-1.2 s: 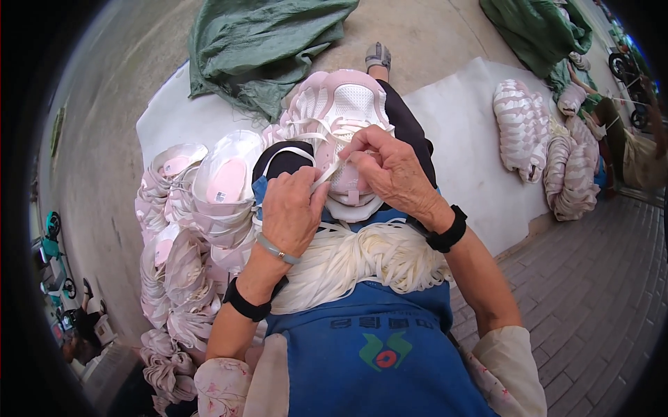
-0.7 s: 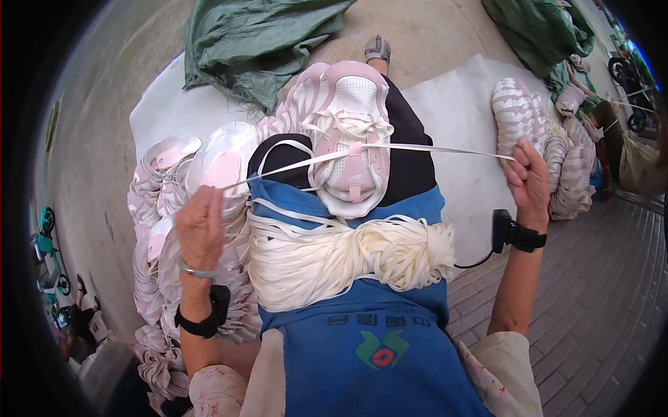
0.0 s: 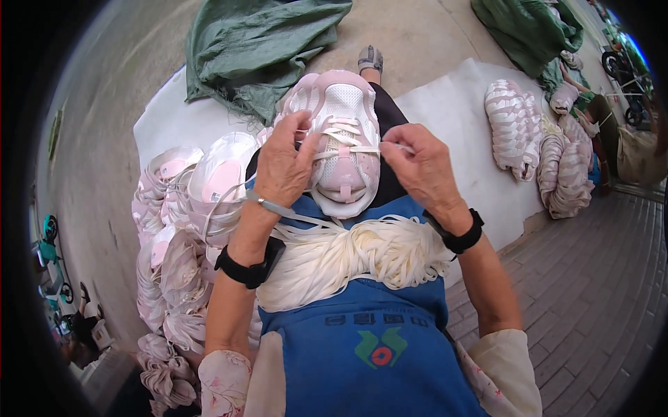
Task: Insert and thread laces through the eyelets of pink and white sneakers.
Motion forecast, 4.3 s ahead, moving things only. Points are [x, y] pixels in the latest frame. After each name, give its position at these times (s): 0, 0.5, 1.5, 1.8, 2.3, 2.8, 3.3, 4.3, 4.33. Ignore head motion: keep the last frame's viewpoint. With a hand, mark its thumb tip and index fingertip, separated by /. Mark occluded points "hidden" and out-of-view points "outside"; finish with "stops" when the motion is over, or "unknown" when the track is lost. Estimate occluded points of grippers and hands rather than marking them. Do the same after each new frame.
left hand: [311, 136]/[307, 118] [322, 140]/[317, 133] [322, 140]/[315, 140] [317, 146]/[309, 147] [321, 154]/[310, 156] [322, 147]/[318, 146] [319, 150]/[316, 146] [300, 149]/[290, 149] [303, 146]/[293, 142]
right hand: [392, 145]/[396, 140] [360, 158]/[370, 144] [372, 150]/[380, 156] [376, 154]/[387, 158] [373, 156]/[384, 159] [376, 169]/[383, 174] [387, 172]/[392, 176] [359, 163]/[365, 151] [356, 162]/[362, 151]

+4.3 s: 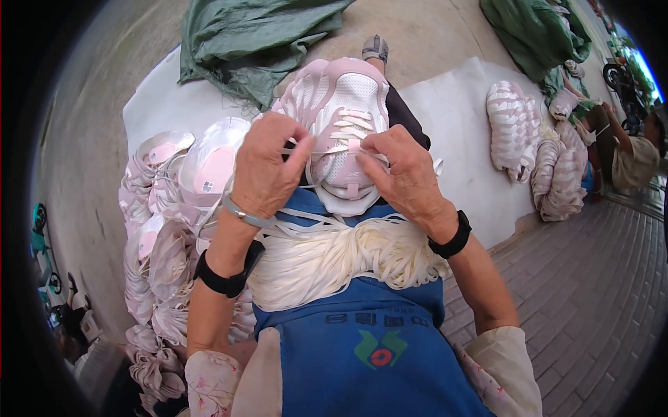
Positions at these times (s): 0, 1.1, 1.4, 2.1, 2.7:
left hand: [308, 139]/[296, 135] [337, 161]/[318, 161] [336, 160]/[317, 160] [339, 148]/[348, 136] [343, 155]/[340, 148]
right hand: [363, 159]/[369, 148] [355, 157]/[362, 155] [354, 152]/[364, 152] [367, 176]/[360, 165] [380, 162]/[375, 152]

